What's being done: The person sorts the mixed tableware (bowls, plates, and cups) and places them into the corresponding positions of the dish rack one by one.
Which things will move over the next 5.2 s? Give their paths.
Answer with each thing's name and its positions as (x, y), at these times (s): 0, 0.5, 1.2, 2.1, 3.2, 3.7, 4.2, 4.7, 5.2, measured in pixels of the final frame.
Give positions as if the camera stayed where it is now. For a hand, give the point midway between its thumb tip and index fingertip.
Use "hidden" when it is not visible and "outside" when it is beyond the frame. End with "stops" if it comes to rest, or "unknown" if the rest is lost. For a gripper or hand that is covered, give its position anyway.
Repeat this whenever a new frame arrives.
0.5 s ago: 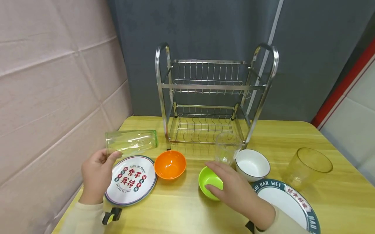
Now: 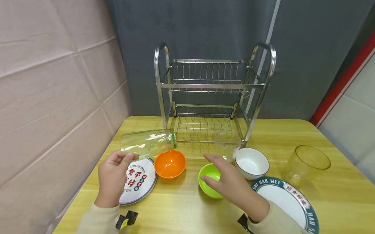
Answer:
green transparent cup: (149, 144) (167, 142) (184, 145) (193, 143) (190, 136) (190, 129) (187, 125) (185, 122) (186, 120)
left hand: (131, 154) (143, 153) (160, 153) (169, 152) (166, 152) (160, 158) (157, 166) (156, 171) (156, 172)
right hand: (202, 167) (200, 160) (203, 147) (201, 142) (195, 133) (195, 126) (190, 121) (188, 117) (187, 114)

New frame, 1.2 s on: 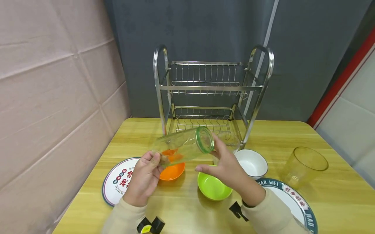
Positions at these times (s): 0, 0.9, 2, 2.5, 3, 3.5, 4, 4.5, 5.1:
green transparent cup: (183, 146) (192, 144) (189, 138) (189, 130) (186, 126) (184, 123) stops
left hand: (159, 155) (168, 154) (165, 154) (158, 160) (156, 167) (155, 173) (155, 174) (154, 174) (152, 175)
right hand: (201, 149) (200, 144) (194, 134) (193, 128) (189, 122) (186, 118) (186, 115) (184, 116) (183, 118)

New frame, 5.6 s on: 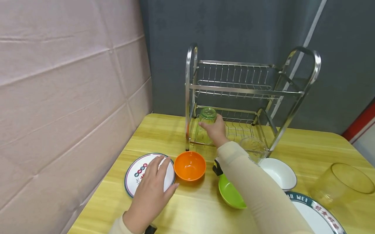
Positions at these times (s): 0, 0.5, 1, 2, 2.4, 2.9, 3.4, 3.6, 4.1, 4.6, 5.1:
green transparent cup: (206, 124) (205, 124) (205, 124) (204, 122) (204, 120) (205, 117) (205, 115) stops
left hand: (173, 173) (172, 173) (172, 174) (170, 177) (168, 176) (164, 176) (164, 176) (163, 175) (161, 176) (161, 176) (164, 177)
right hand: (207, 118) (205, 117) (209, 117) (209, 120) (209, 117) (209, 115) (211, 113) stops

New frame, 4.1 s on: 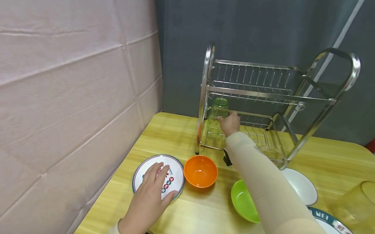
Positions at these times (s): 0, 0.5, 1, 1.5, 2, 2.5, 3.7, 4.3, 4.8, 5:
left hand: (172, 181) (171, 181) (175, 183) (182, 182) (189, 179) (200, 177) (234, 163) (252, 163) (266, 169) (268, 170)
right hand: (225, 115) (226, 114) (227, 113) (226, 114) (232, 124) (254, 145) (301, 182) (310, 193) (310, 200) (309, 202)

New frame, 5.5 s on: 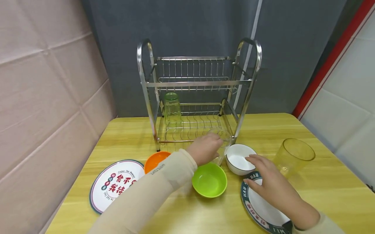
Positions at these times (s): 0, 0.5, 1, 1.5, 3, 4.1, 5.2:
clear colorless cup: (218, 148) (218, 148) (217, 148) (216, 147) (204, 137) (206, 136) (215, 142)
left hand: (220, 152) (222, 152) (219, 152) (217, 155) (200, 147) (192, 146) (193, 149)
right hand: (247, 172) (249, 173) (250, 173) (246, 174) (246, 166) (230, 153) (224, 144)

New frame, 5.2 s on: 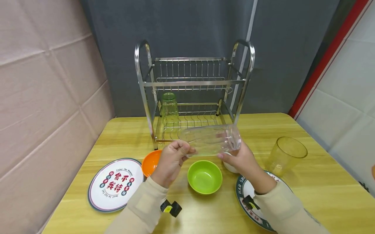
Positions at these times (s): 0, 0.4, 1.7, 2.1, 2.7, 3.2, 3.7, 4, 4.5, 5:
clear colorless cup: (210, 140) (212, 141) (215, 140) (216, 137) (215, 125) (209, 121) (202, 120) (198, 119) (195, 119) (191, 119)
left hand: (189, 147) (191, 148) (194, 151) (193, 154) (191, 165) (184, 169) (182, 171) (179, 172) (177, 172) (175, 174)
right hand: (219, 142) (218, 142) (222, 139) (222, 134) (222, 122) (213, 118) (205, 117) (200, 116) (197, 116) (193, 115)

